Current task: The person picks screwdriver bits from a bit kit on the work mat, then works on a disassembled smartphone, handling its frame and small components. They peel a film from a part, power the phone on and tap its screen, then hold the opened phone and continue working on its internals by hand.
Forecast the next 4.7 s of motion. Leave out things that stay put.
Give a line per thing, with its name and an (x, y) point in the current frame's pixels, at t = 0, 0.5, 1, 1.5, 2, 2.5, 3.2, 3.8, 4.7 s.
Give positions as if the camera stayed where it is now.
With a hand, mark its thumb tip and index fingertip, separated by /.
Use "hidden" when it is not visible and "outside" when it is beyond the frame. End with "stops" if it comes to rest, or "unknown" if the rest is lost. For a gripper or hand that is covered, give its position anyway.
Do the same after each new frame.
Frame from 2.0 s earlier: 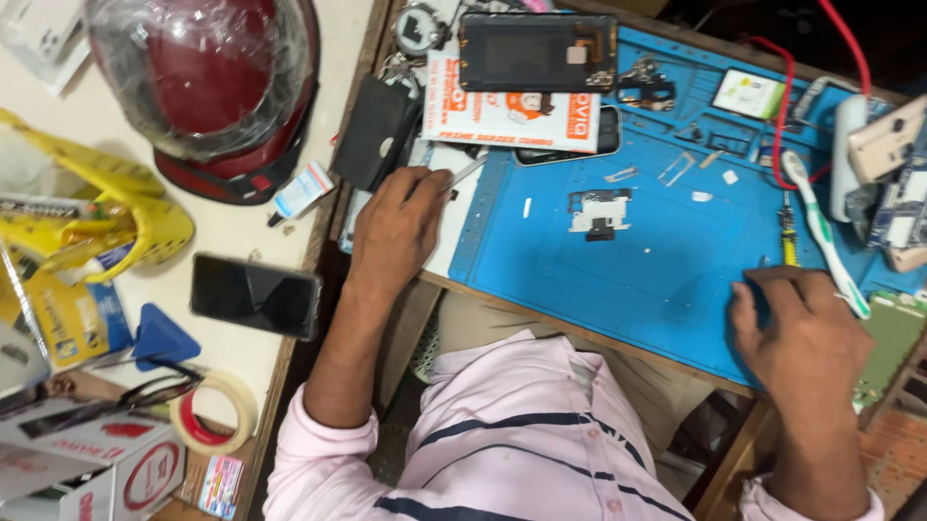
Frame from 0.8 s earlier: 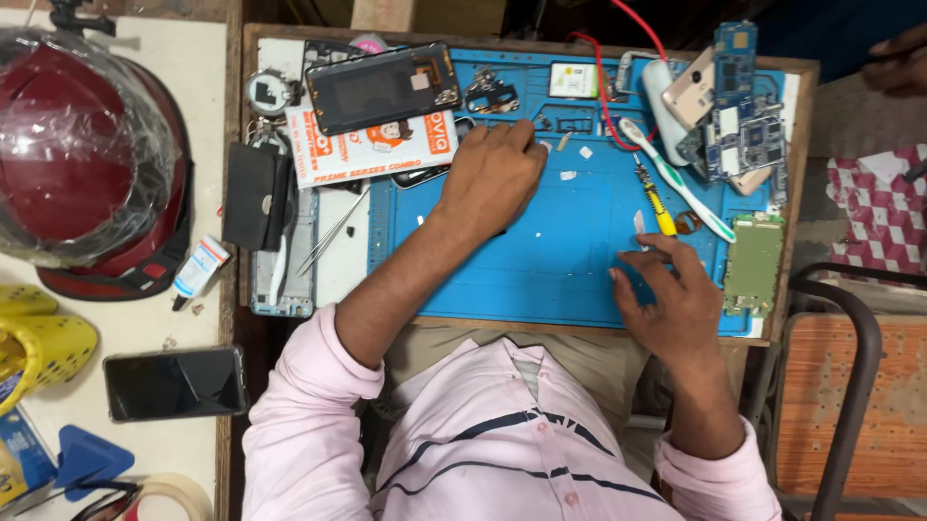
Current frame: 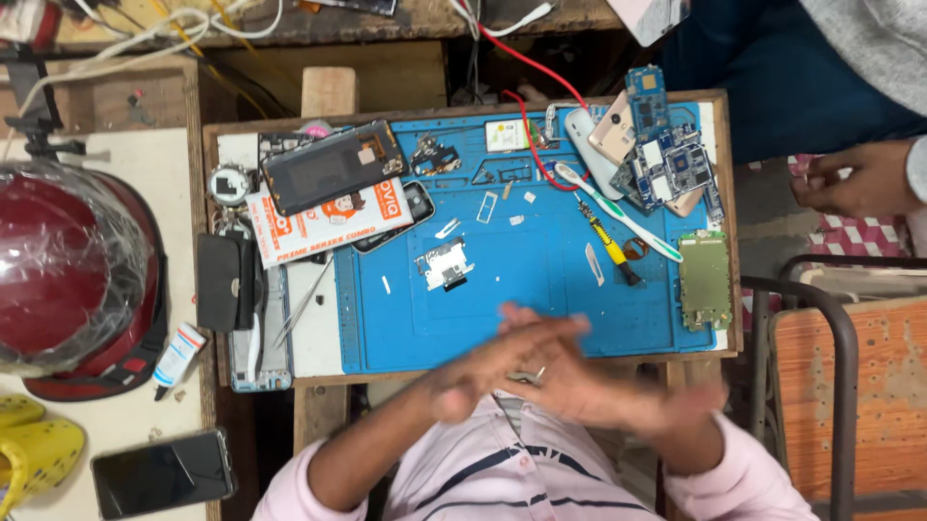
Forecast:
mirror-backed phone display panel: (647, 17) (647, 17) (647, 17) (647, 17) (647, 17) (647, 17) outside outside outside
left hand: (437, 391)/(574, 322) (593, 405)/(601, 292) (590, 185)/(592, 103) (602, 172)/(603, 119) (604, 193)/(600, 131) (587, 238)/(587, 181) (539, 354)/(538, 335) (534, 346)/(533, 328) (550, 347)/(551, 313)
right hand: (549, 390)/(497, 335) (636, 263)/(655, 179) (654, 218)/(649, 129) (666, 205)/(670, 124) (651, 224)/(651, 131) (657, 165)/(677, 96) (646, 17)/outside outside (692, 197)/(687, 174)

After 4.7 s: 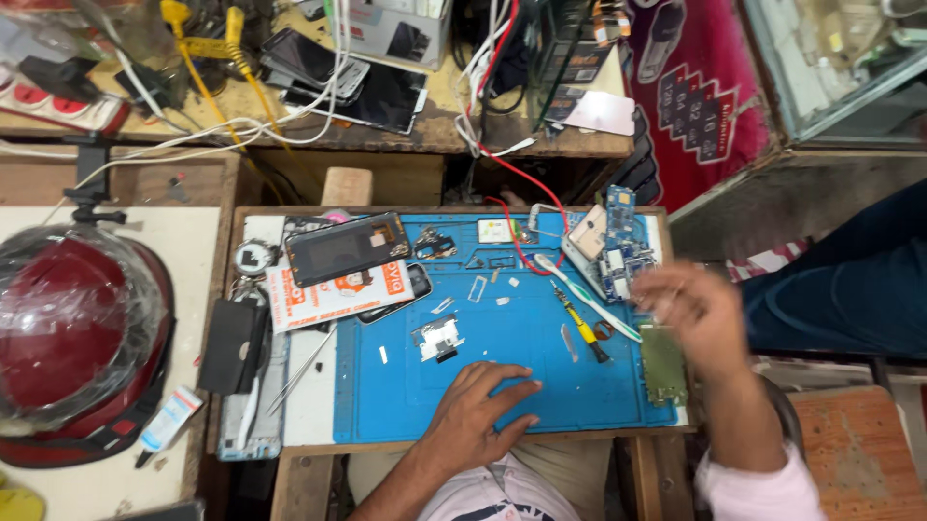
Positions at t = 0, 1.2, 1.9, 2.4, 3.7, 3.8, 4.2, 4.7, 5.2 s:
mirror-backed phone display panel: (591, 111) (596, 109) (646, 89) (592, 282) (488, 366) (495, 373) (487, 369) (482, 355) (482, 350)
small metal blade: (569, 343) (569, 343) (569, 343) (569, 343) (569, 343) (569, 343) (552, 357) (554, 384) hidden
left hand: (535, 422)/(536, 389) (519, 402)/(542, 384) (510, 404)/(532, 387) (529, 358)/(506, 276) (515, 405)/(476, 340) (519, 411)/(484, 347) (461, 362)/(516, 326) (473, 327)/(502, 313) (472, 321)/(496, 302)
right hand: (648, 292)/(643, 274) (620, 118)/(648, 102) (674, 89)/(682, 88) (664, 290)/(661, 288) (572, 363)/(577, 347) (568, 364)/(570, 349) (565, 367)/(567, 359) (566, 387)/(570, 379) (571, 402)/(574, 393)

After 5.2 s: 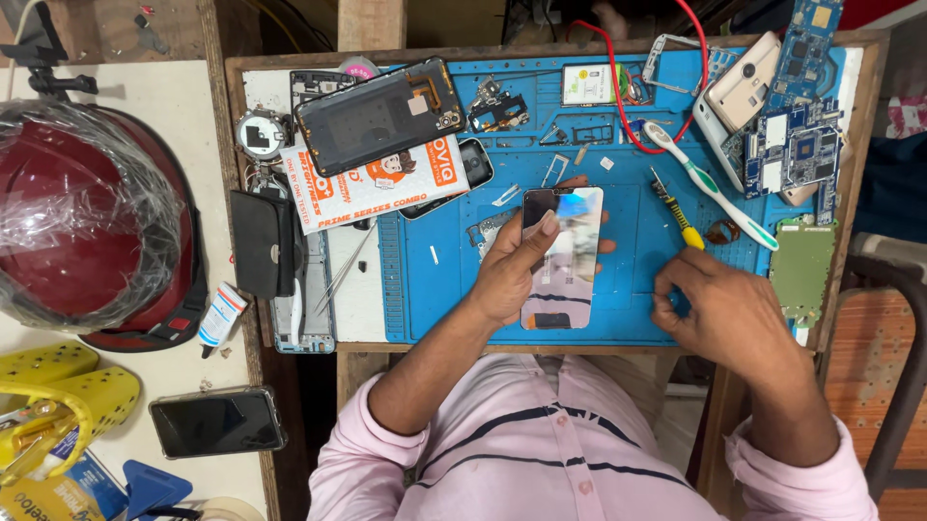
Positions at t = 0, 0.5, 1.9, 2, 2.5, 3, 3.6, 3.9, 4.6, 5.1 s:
mirror-backed phone display panel: (561, 259) (573, 271) (595, 239) (598, 236) (593, 217) (590, 184) (590, 241) (588, 253) (579, 274) (580, 276)
left hand: (548, 216)/(581, 185) (571, 233)/(582, 203) (610, 196)/(612, 138) (612, 195)/(615, 140) (621, 192)/(621, 134) (618, 184)/(624, 128) (613, 198)/(618, 153) (611, 206)/(618, 168) (590, 241)/(601, 216) (590, 241)/(598, 211)
right hand: (660, 305)/(666, 296) (681, 216)/(679, 208) (630, 171)/(630, 163) (628, 168)/(629, 159) (603, 140)/(581, 121) (588, 132)/(576, 114) (621, 170)/(620, 152) (627, 186)/(633, 178) (632, 212)/(640, 201) (617, 220)/(628, 213)

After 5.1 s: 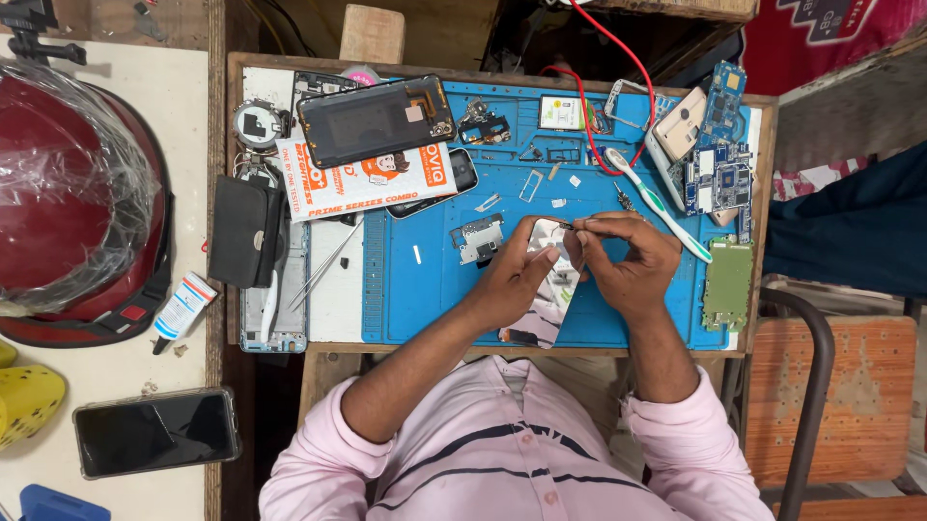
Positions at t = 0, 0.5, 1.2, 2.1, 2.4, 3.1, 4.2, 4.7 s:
mirror-backed phone display panel: (546, 284) (545, 284) (548, 283) (557, 282) (555, 283) (556, 293) stops
right hand: (581, 230)/(591, 223) (583, 235)/(592, 230) (584, 233)/(594, 228) (584, 228)/(589, 220) (581, 227)/(588, 220) (587, 235)/(593, 234) (586, 241)/(586, 232) (580, 255)/(583, 246)

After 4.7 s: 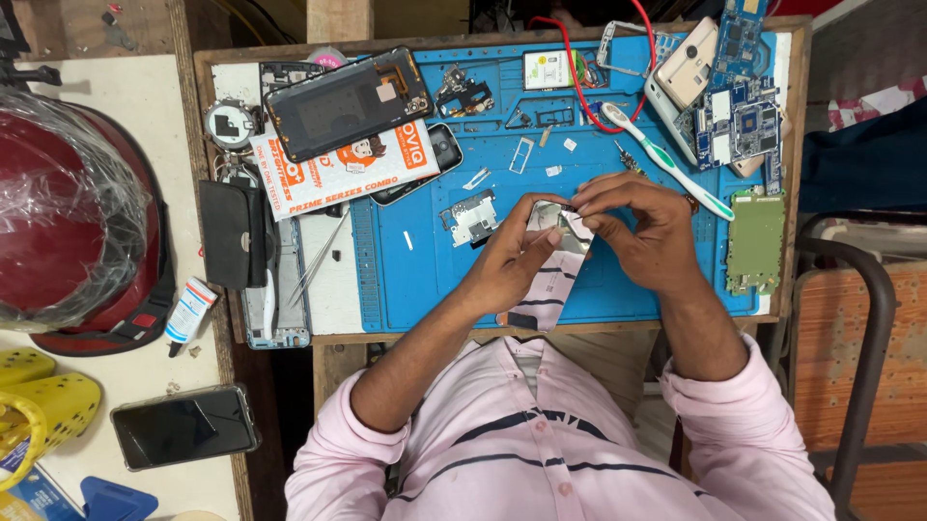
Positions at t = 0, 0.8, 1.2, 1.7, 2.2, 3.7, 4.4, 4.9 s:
mirror-backed phone display panel: (547, 266) (564, 279) (556, 265) (551, 249) (551, 249) (551, 249) (444, 199) (724, 143)
small metal blade: (572, 210) (594, 230) (588, 238) (602, 204) (587, 206) (566, 212) hidden hidden
left hand: (560, 230)/(570, 206) (576, 230)/(589, 224) (565, 222)/(567, 225) (536, 182)/(544, 191) (562, 202)/(564, 199) (560, 217)/(564, 215) (417, 151)/(418, 125) (625, 210)/(601, 107)
right hand: (584, 222)/(586, 212) (596, 235)/(597, 238) (596, 241)/(596, 251) (591, 233)/(611, 194) (576, 208)/(583, 191) (566, 217)/(571, 213) (580, 215)/(575, 213) (724, 171)/(727, 130)

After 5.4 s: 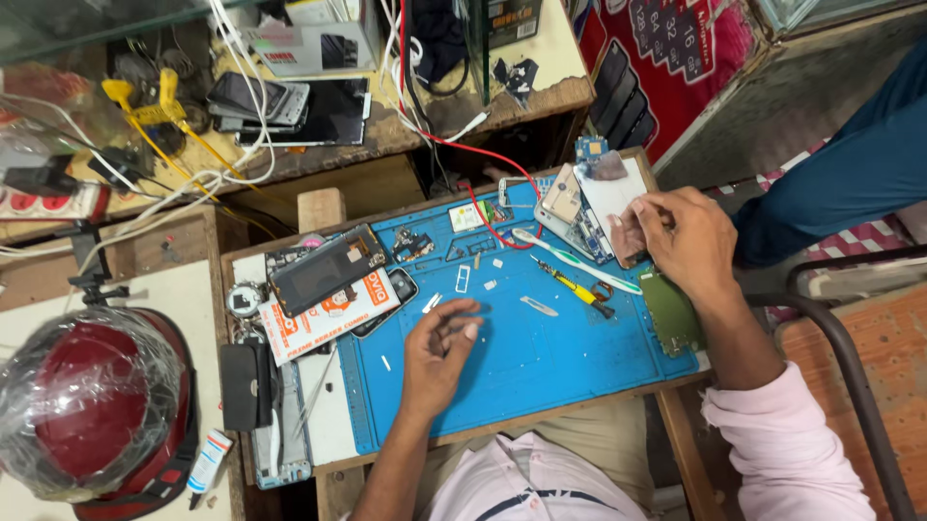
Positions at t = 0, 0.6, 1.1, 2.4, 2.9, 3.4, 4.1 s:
mirror-backed phone display panel: (620, 207) (623, 205) (589, 186) (615, 214) (615, 214) (651, 197) hidden
green circuit board: (671, 313) (671, 313) (671, 313) (671, 313) (671, 313) (597, 324) (624, 317)
left hand: (475, 330)/(470, 303) (514, 325)/(508, 319) (519, 331)/(510, 333) (520, 344)/(511, 343) (518, 361)/(510, 355) (578, 392)/(575, 342) (628, 371)/(607, 314)
right hand: (639, 207)/(643, 202) (643, 174)/(650, 153) (551, 215)/(553, 190) outside unknown

